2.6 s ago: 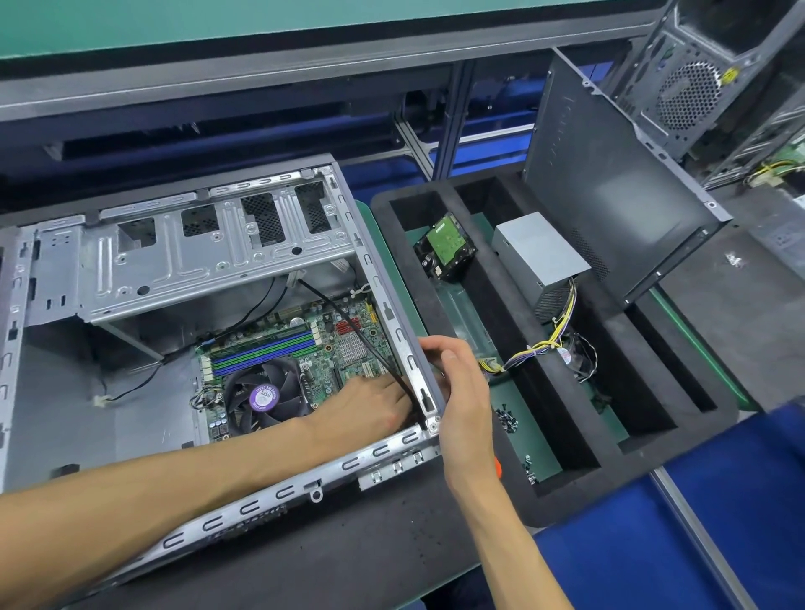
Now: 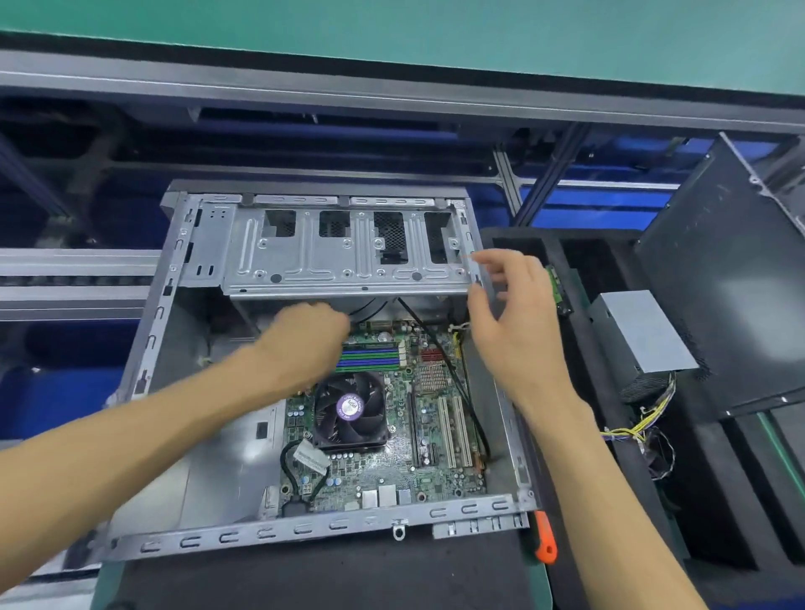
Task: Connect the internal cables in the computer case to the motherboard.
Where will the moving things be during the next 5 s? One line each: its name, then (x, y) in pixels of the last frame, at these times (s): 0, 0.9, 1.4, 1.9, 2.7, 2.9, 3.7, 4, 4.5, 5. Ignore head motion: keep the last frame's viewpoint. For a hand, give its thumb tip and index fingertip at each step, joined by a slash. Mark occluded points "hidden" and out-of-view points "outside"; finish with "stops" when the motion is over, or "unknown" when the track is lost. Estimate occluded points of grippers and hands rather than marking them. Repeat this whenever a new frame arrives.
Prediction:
thin black cable with white connector: (258, 342) (241, 353) stops
black front-panel cable pair: (369, 313) (369, 313) (369, 313) (369, 313) (369, 313) (369, 313) (350, 324) (342, 328) (347, 324) (372, 320)
left hand: (328, 335)/(325, 339) (446, 319)/(441, 317) (469, 338)/(458, 326) (462, 336)/(460, 325) (273, 351)/(286, 346) (277, 348)/(283, 349) (298, 374)/(269, 383) (286, 359)/(264, 344) (313, 343)/(317, 332) (370, 352)/(374, 339)
right hand: (476, 287)/(475, 260) (481, 298)/(484, 262) (479, 300)/(485, 264) (478, 299)/(483, 265) (367, 353)/(349, 326) (375, 359)/(356, 331) (345, 332)/(335, 320) (351, 337)/(368, 340) (383, 337)/(383, 333) (401, 344)/(398, 331)

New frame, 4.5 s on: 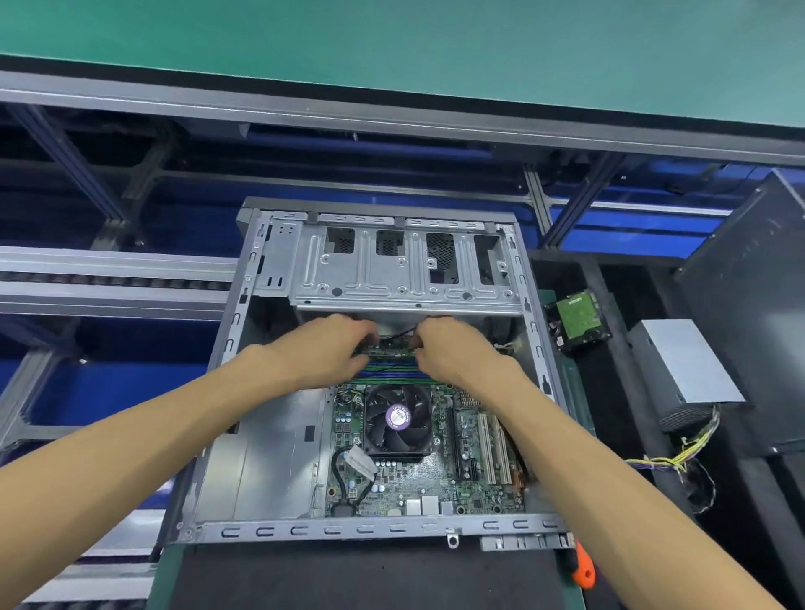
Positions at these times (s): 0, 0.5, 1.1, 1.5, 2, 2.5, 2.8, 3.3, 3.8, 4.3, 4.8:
open metal computer case: (375, 371) (375, 371) (375, 371) (375, 371) (375, 371) (375, 371) (375, 371) (375, 371) (383, 375) (388, 356) (384, 356)
long black cable with orange connector: hidden hidden (491, 382) (493, 389) (504, 395) (491, 390) (517, 384) (529, 393) (524, 354) stops
thin black cable with white connector: (294, 358) (294, 358) (294, 358) (317, 350) (317, 374) stops
black front-panel cable pair: (395, 337) (418, 335) (422, 341) (419, 329) stops
left hand: (364, 353)/(366, 343) (415, 365)/(419, 353) (418, 357)/(419, 354) (374, 325)/(364, 345) (500, 379)/(492, 387) (495, 360)/(499, 349) (516, 363)/(506, 342) (519, 336)/(516, 336) (278, 339)/(255, 293) (256, 335)/(243, 320) (397, 376)/(404, 361)
right hand: (429, 351)/(427, 347) (446, 360)/(442, 346) (488, 336)/(467, 335) (538, 331)/(527, 321) (539, 342)/(542, 314) (536, 344)/(540, 316) (538, 343)/(541, 315) (525, 341)/(544, 311) (522, 366)/(538, 310) (530, 344)/(542, 292) (602, 439)/(600, 431)

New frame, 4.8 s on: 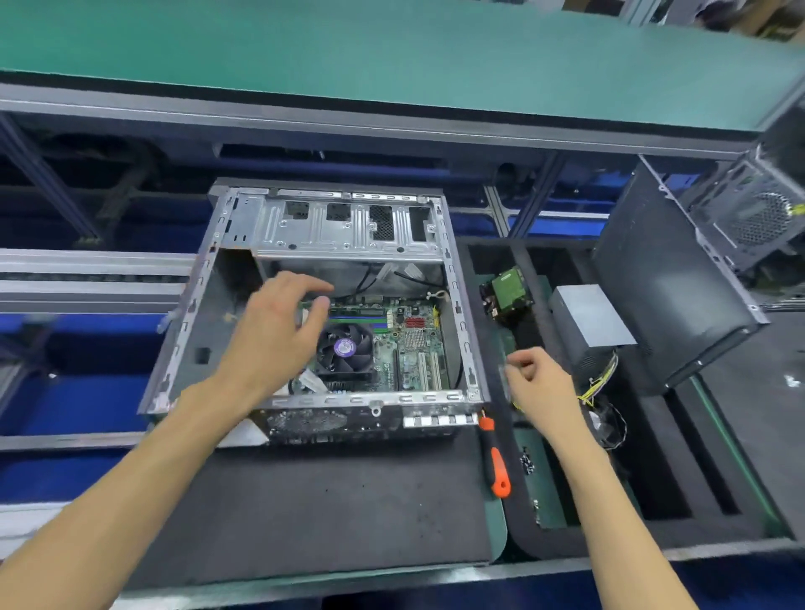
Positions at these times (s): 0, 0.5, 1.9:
orange and black screwdriver: (494, 452) (494, 458) outside
left hand: (323, 304)/(329, 293) (382, 396)/(390, 394) outside
right hand: (508, 368)/(507, 363) (482, 451)/(498, 456) outside

